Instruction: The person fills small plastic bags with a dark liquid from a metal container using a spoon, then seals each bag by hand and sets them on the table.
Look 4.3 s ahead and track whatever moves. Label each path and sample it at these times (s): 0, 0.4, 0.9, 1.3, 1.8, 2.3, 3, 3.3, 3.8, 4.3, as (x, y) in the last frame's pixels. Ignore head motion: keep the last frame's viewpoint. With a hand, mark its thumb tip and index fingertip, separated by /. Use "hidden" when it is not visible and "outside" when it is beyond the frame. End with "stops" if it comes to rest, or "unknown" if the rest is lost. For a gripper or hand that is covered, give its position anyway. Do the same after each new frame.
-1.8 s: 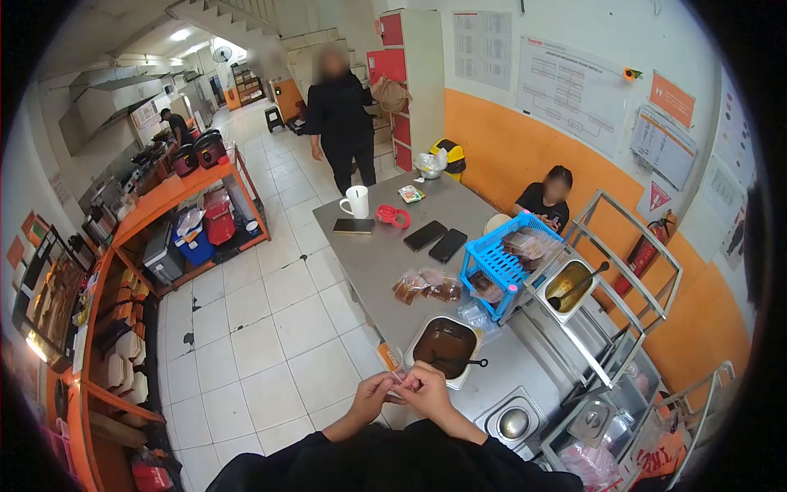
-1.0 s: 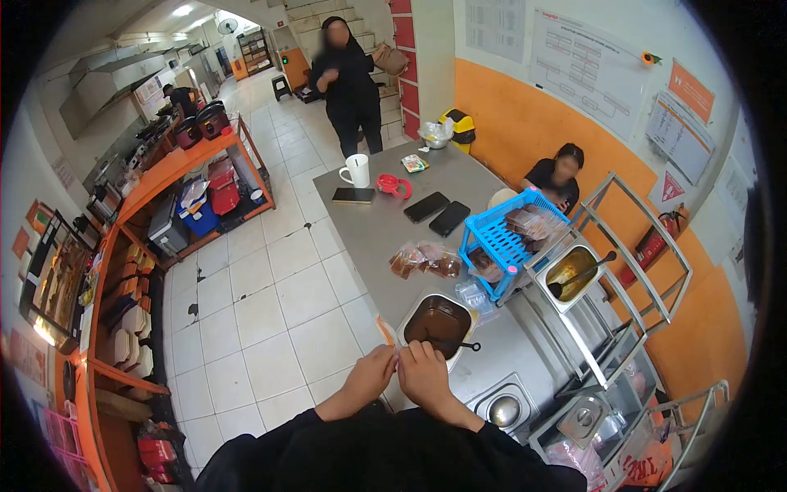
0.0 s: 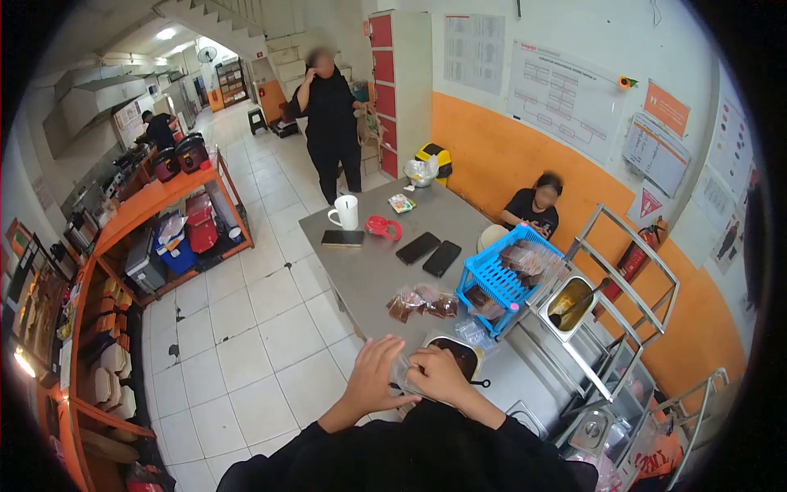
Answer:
metal container of dark sauce: (451, 358) (451, 358) (451, 358) (451, 358) (442, 346) (448, 345) (457, 348) (447, 344) (439, 343) (439, 343)
black ladle spoon: (473, 383) (473, 383) (473, 383) (450, 382) (458, 359) (463, 360) (451, 369) (450, 361) (453, 341) (461, 320)
small clear plastic bag: (401, 373) (405, 359) (411, 358) (399, 372) (400, 346) (412, 337) (412, 338) (402, 338) (399, 334) (419, 329)
left hand: (413, 386)/(403, 348) (412, 370)/(407, 334) (421, 366)/(412, 343) (399, 347)/(405, 362) (411, 329)/(412, 335) (424, 329)/(423, 332) (425, 330)/(423, 332) (413, 325)/(413, 329) (410, 340)/(400, 321) (427, 342)/(419, 313)
right hand: (411, 373)/(418, 373) (400, 376)/(404, 369) (434, 378)/(440, 367) (459, 386)/(471, 379) (482, 368)/(482, 364) (477, 364)/(482, 356) (469, 373)/(472, 376) (471, 368)/(472, 372) (477, 351)/(478, 356) (489, 334)/(491, 339)

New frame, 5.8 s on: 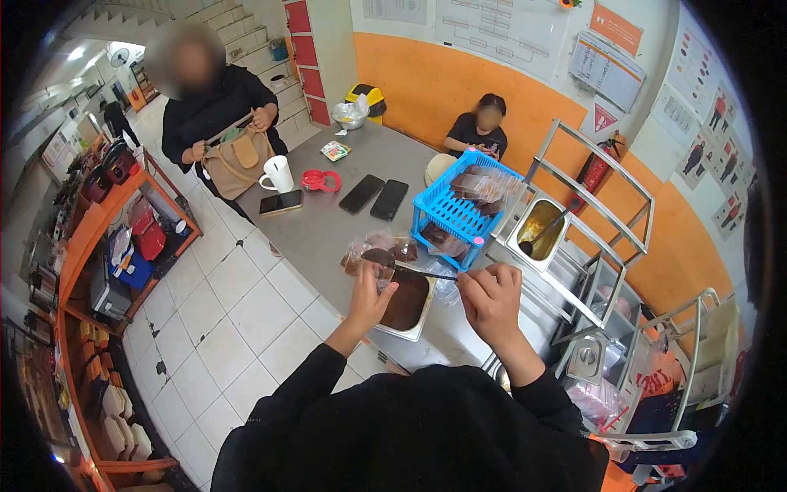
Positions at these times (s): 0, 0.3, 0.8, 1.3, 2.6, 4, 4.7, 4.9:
black ladle spoon: (414, 271) (413, 273) (413, 275) (411, 274) (380, 296) stops
small clear plastic bag: (381, 279) (381, 280) (379, 280) (380, 279) (365, 287) (356, 301) (296, 293) (312, 278)
left hand: (398, 283)/(376, 255) (396, 285)/(374, 253) (395, 286)/(375, 261) (394, 287)/(371, 262) (352, 282)/(356, 276) (353, 293)/(353, 290) (272, 286)/(282, 287) (300, 267)/(305, 267)
right hand: (464, 288)/(462, 279) (465, 291)/(460, 280) (459, 294)/(459, 285) (454, 291)/(459, 287) (380, 278)/(371, 267) (361, 294)/(355, 254) (392, 300)/(388, 256) (402, 329)/(398, 293)

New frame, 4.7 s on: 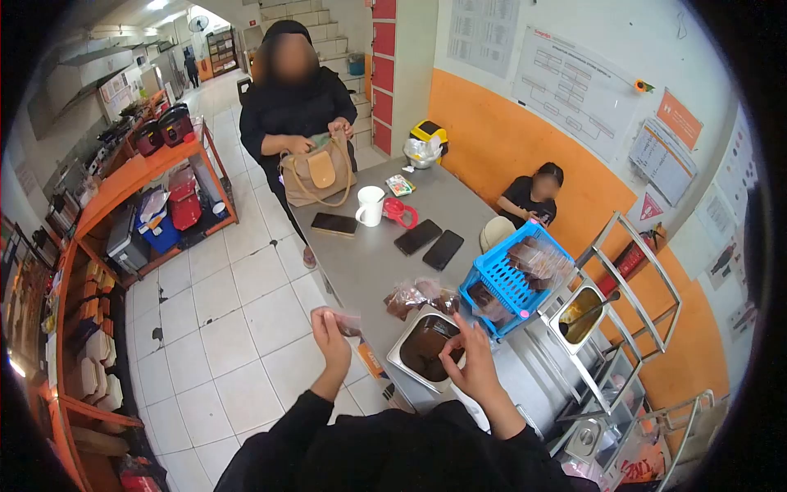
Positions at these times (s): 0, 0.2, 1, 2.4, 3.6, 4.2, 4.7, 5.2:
small clear plastic bag: (347, 325) (358, 310) (390, 317) stops
small clear plastic bag: hidden hidden (479, 342) (441, 386) (424, 359) (420, 375) (422, 377) (421, 384)
left hand: (325, 312)/(334, 315) (350, 296)/(354, 297) (299, 445)/(295, 445) (436, 384)/(442, 374) (422, 377)/(420, 374) (423, 383)/(417, 380) (417, 385)/(408, 383) (430, 396)/(427, 363)
right hand: (445, 357)/(456, 317) (444, 384)/(453, 352) (475, 353)/(475, 346) (454, 370)/(444, 368) (425, 380)/(431, 379) (424, 386)/(427, 383) (433, 382)/(440, 380) (433, 383)/(437, 379)

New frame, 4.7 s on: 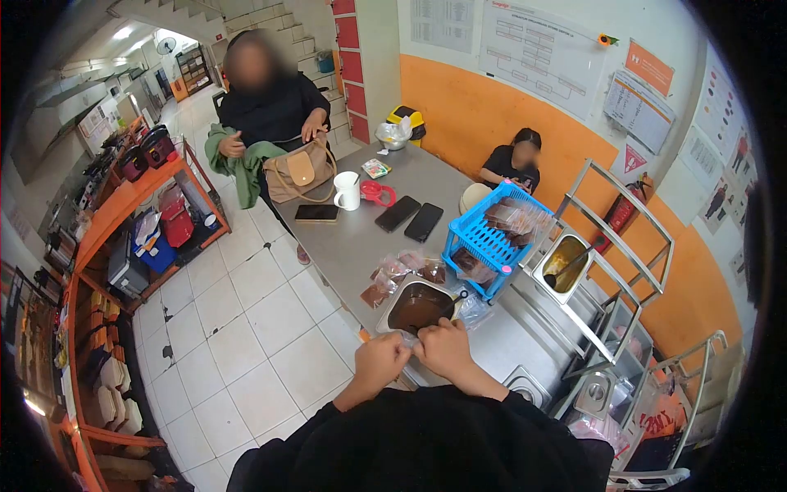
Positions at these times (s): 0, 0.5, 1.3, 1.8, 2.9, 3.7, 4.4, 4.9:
metal container of dark sauce: (419, 312) (419, 312) (419, 312) (419, 312) (429, 315) (442, 317) (430, 313) (433, 315)
black ladle spoon: (444, 309) (444, 309) (444, 309) (444, 309) (446, 334) (453, 332) (444, 322) (453, 295)
small clear plastic bag: (407, 339) (406, 345) (391, 339) (394, 325) (392, 306) (402, 316) (388, 314) (404, 307)
left hand: (403, 348)/(394, 347) (418, 357)/(409, 324) (408, 349)/(389, 313) (409, 335)/(394, 301) (402, 294)/(402, 296) (415, 305)/(417, 310) (395, 301)/(397, 306) (413, 319)/(403, 293)
right hand: (419, 344)/(426, 341) (416, 343)/(421, 339) (396, 360)/(400, 352) (400, 348)/(402, 330) (455, 339)/(460, 337) (471, 328)/(474, 329) (472, 323)/(469, 330) (490, 302)/(485, 310)

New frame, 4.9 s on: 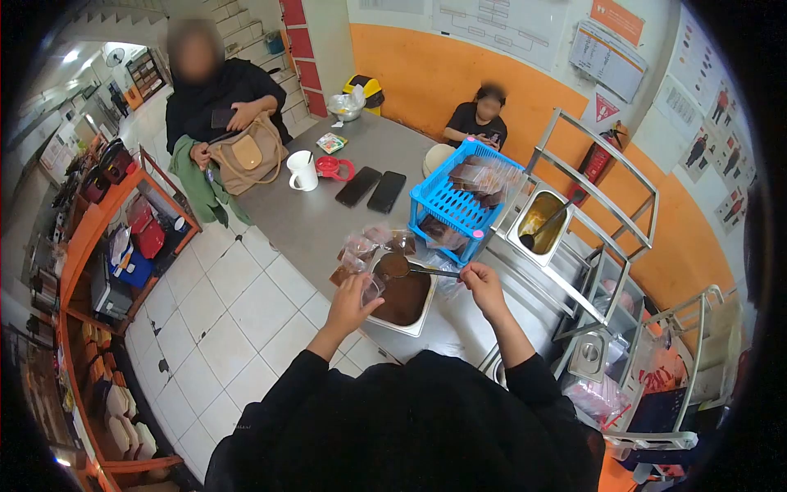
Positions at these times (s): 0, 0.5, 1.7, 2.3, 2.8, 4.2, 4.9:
black ladle spoon: (422, 269) (416, 268) (411, 270) (413, 270) (416, 286) (414, 274) (421, 296)
small clear plastic bag: (371, 289) (382, 284) (377, 279) (375, 279) (357, 281) (376, 276) (365, 287)
left hand: (382, 300)/(368, 274) (396, 293)/(378, 263) (394, 286)/(374, 260) (390, 287)/(360, 247) (370, 291)/(344, 258) (391, 289)/(357, 250) (382, 297)/(348, 259)
right hand: (463, 273)/(459, 282) (463, 271)/(463, 276) (459, 288)/(460, 275) (455, 287)/(458, 284) (433, 293)/(436, 289) (453, 292)/(460, 289) (440, 295)/(445, 289)

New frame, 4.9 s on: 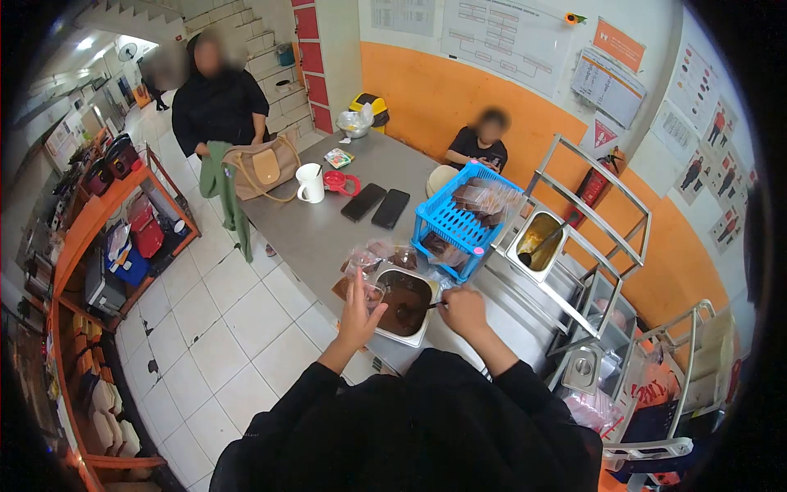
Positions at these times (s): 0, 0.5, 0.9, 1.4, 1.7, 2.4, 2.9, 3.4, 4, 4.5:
small clear plastic bag: (371, 295) (369, 306) (376, 298) (374, 305) (377, 311) (390, 324) (399, 311) (354, 269) (351, 284) (344, 289)
left hand: (388, 305)/(357, 268) (383, 312)/(344, 275) (363, 296)/(367, 290) (364, 302)/(365, 300) (366, 308)/(367, 305) (385, 318)/(384, 319) (384, 308)/(383, 311) (335, 261)/(341, 264) (345, 281)/(333, 264) (327, 307)/(317, 292)
right hand: (441, 307)/(446, 302) (386, 302)/(384, 294) (396, 284)/(391, 270) (390, 301)/(389, 269) (395, 306)/(398, 259) (397, 319)/(395, 280) (405, 310)/(411, 270) (437, 270)/(436, 246) (454, 313)/(456, 306) (462, 309)/(461, 303)

